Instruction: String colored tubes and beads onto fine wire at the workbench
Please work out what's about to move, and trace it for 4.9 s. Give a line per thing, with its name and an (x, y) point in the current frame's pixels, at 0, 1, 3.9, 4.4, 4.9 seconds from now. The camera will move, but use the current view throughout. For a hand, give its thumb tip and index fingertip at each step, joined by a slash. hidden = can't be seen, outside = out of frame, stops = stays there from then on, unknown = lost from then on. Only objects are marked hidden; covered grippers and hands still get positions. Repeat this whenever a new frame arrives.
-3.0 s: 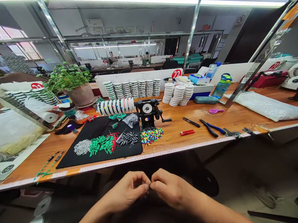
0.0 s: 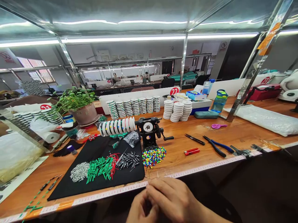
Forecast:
fine wire with small black tube and beads: hidden (152, 187) hidden hidden (154, 176)
left hand: (160, 202)/(156, 206) (151, 193)/(146, 195) unknown
right hand: (156, 199)/(146, 191) (156, 209)/(150, 217) unknown

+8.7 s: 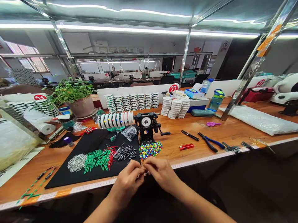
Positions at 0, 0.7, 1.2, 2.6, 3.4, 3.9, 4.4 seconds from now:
left hand: (141, 172)/(147, 175) (146, 177)/(145, 180) (145, 178)/(146, 179) (146, 179)/(146, 183) (146, 180)/(146, 184) (145, 178)/(145, 183) (147, 179)/(147, 181)
right hand: (145, 164)/(143, 171) (149, 182)/(148, 185) (151, 178)/(147, 180) (149, 181)/(151, 182) (143, 179)/(149, 180) (148, 181)/(147, 182) (148, 181)/(150, 177)

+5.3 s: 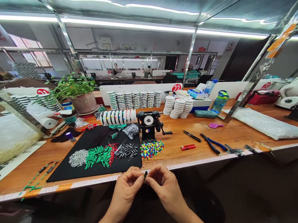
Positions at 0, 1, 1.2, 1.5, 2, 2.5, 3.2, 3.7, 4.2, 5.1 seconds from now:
fine wire with small black tube and beads: (146, 174) (144, 174) (143, 175) (141, 173) (142, 175) (143, 170) (141, 174) (144, 172) (145, 194) (148, 196)
left hand: (146, 176)/(146, 182) (145, 176)/(144, 182) (144, 176)/(142, 180) (144, 176)/(144, 181) (142, 175)/(142, 178) (141, 171)/(146, 173) (140, 168)/(140, 175) (137, 172)/(147, 170) (145, 193)/(141, 201) (114, 156)/(117, 159)
right hand: (146, 177)/(149, 178) (149, 178)/(147, 183) (146, 177)/(142, 177) (142, 172)/(143, 177) (147, 176)/(140, 174) (147, 170)/(143, 172) (146, 174)/(143, 178) (147, 171)/(146, 176) (150, 202)/(141, 200) (147, 188)/(147, 193)

